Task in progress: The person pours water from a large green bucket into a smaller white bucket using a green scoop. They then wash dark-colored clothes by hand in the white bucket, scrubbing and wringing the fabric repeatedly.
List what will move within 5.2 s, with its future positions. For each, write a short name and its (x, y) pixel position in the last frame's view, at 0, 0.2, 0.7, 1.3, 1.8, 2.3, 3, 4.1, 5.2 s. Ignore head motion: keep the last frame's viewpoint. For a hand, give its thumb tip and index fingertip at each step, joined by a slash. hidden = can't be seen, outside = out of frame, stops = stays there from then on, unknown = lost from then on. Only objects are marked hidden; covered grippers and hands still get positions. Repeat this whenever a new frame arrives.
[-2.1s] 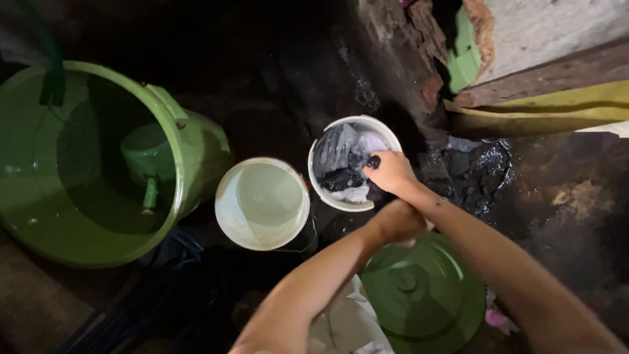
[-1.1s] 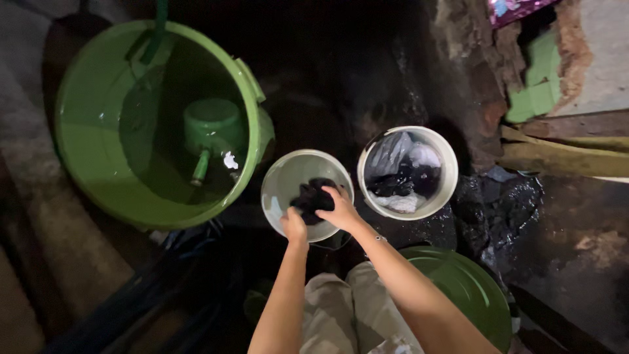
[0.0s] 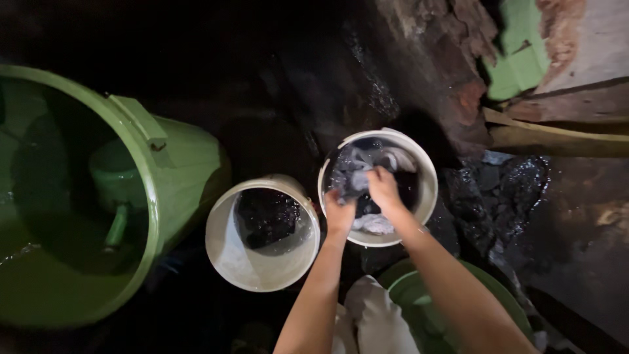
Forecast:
gray garment: (358, 169) (377, 185) (413, 215) (403, 227) (530, 305) (412, 184) (370, 167) (454, 196) (454, 206)
left hand: (352, 196)/(337, 189) (377, 205)/(369, 193) (354, 187)/(362, 189) (339, 214)/(328, 212) (434, 250)/(427, 263) (388, 180)/(372, 147) (353, 182)/(350, 179) (372, 151)/(374, 143) (400, 171)/(406, 151)
right hand: (370, 172)/(369, 173) (406, 174)/(395, 172) (482, 185)/(478, 180) (459, 225)/(461, 217) (573, 299)/(582, 260) (414, 207)/(436, 160) (372, 196)/(385, 169) (500, 203)/(511, 172) (468, 225)/(483, 166)

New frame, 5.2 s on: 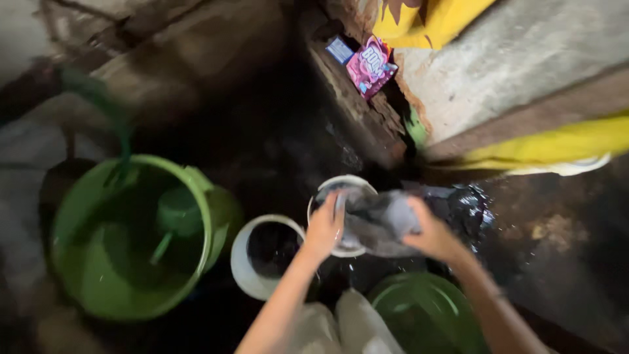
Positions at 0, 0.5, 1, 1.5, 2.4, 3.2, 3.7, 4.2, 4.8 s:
gray garment: (378, 221) (356, 201) (358, 213) (364, 199) (384, 212) (442, 198) (371, 199) (380, 189) (411, 195)
left hand: (342, 203)/(346, 190) (346, 220)/(343, 202) (350, 228)/(350, 224) (339, 195)/(340, 189) (319, 211)/(341, 221) (371, 172)/(382, 167) (427, 170)/(424, 186) (345, 192)/(368, 203) (395, 164)/(402, 165)
right hand: (405, 239)/(410, 199) (362, 232)/(367, 195) (364, 230)/(368, 223) (382, 212)/(396, 185) (399, 202)/(401, 191) (515, 213)/(526, 210) (413, 198)/(419, 150) (403, 188)/(406, 170) (455, 224)/(474, 198)

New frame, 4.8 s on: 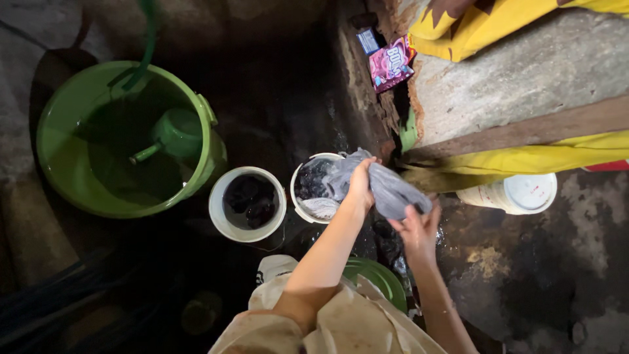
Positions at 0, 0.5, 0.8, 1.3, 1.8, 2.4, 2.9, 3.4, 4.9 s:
gray garment: (380, 185) (377, 177) (378, 179) (375, 174) (381, 175) (375, 203) (359, 182) (352, 195) (368, 180)
left hand: (374, 159)/(380, 162) (377, 154)/(389, 160) (375, 147)/(384, 155) (376, 151)/(383, 156) (387, 154)/(390, 164) (371, 172)/(384, 190) (357, 210)/(348, 212) (363, 176)/(365, 182) (375, 208)/(355, 191)
right hand: (409, 209)/(431, 196) (384, 208)/(383, 209) (387, 201)/(380, 195) (393, 189)/(406, 165) (375, 199)/(374, 201) (373, 183)/(354, 178) (354, 181)/(360, 185) (396, 156)/(377, 176) (361, 180)/(369, 165)

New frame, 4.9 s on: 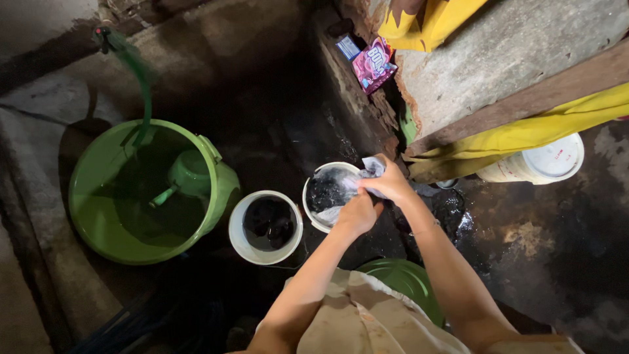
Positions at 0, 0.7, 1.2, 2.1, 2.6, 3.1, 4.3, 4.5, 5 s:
gray garment: (368, 179) (369, 179) (368, 179) (362, 201) (370, 196) (400, 166) (372, 165) (379, 161) (333, 174)
left hand: (381, 204)/(359, 192) (378, 205)/(361, 200) (377, 207)/(361, 199) (376, 186)/(383, 199) (356, 162)/(363, 169) (425, 184)/(423, 202) (402, 205)/(396, 202) (405, 203)/(389, 207) (263, 179)/(277, 186)
right hand: (360, 181)/(365, 164) (365, 178)/(360, 168) (367, 177)/(362, 170) (334, 189)/(339, 176) (365, 226)/(376, 204) (405, 141)/(403, 153) (360, 128)/(361, 144) (374, 124)/(375, 134) (323, 168)/(323, 160)

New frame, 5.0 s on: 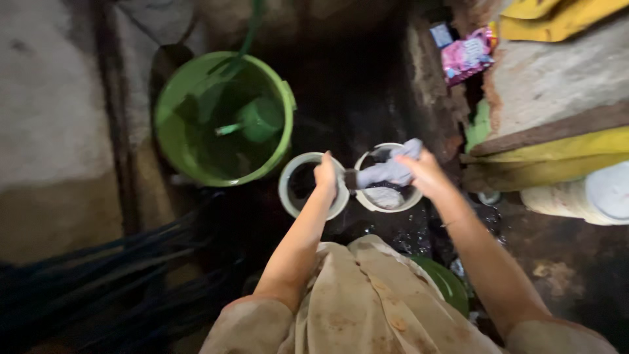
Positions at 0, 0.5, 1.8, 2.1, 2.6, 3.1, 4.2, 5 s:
gray garment: (385, 171) (333, 202) stops
white patterned garment: (383, 197) (383, 197) (383, 197) (410, 181) (431, 172) (434, 165) (420, 168) (428, 146)
left hand: (327, 153)/(337, 163) (294, 183)/(305, 191) (379, 181)/(389, 189) (376, 209)/(381, 216) (397, 187)/(408, 195) (411, 183)/(409, 194) (396, 203)/(396, 189) (409, 185)/(412, 181)
right hand: (398, 156)/(399, 149) (337, 179)/(340, 167) (405, 225)/(412, 209) (407, 217)/(413, 216) (443, 211)/(431, 208) (429, 212)/(428, 205) (421, 215)/(423, 213) (419, 204)/(424, 189)

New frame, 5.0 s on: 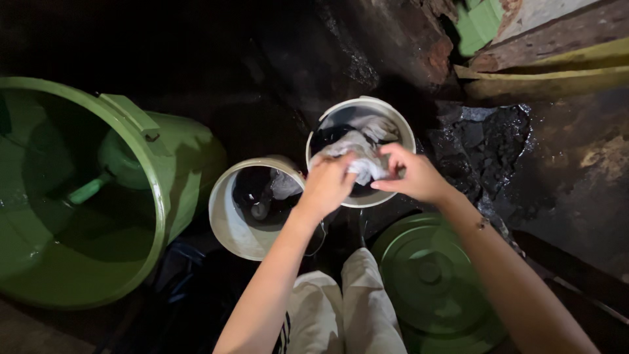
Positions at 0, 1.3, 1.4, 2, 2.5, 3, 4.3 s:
white patterned garment: (356, 159) (413, 168) (438, 174) (367, 126) (357, 130) (382, 119) (412, 105)
left hand: (355, 170)/(358, 159) (348, 170)/(353, 149) (353, 176)/(360, 155) (355, 133)/(348, 114) (354, 142)/(344, 139) (348, 108)/(347, 101) (365, 86)/(369, 57)
right hand: (379, 187)/(381, 157) (475, 149)/(452, 140) (523, 148)/(490, 138) (389, 129)/(388, 132) (364, 133)/(370, 125) (412, 118)/(401, 122) (435, 108)/(415, 112)

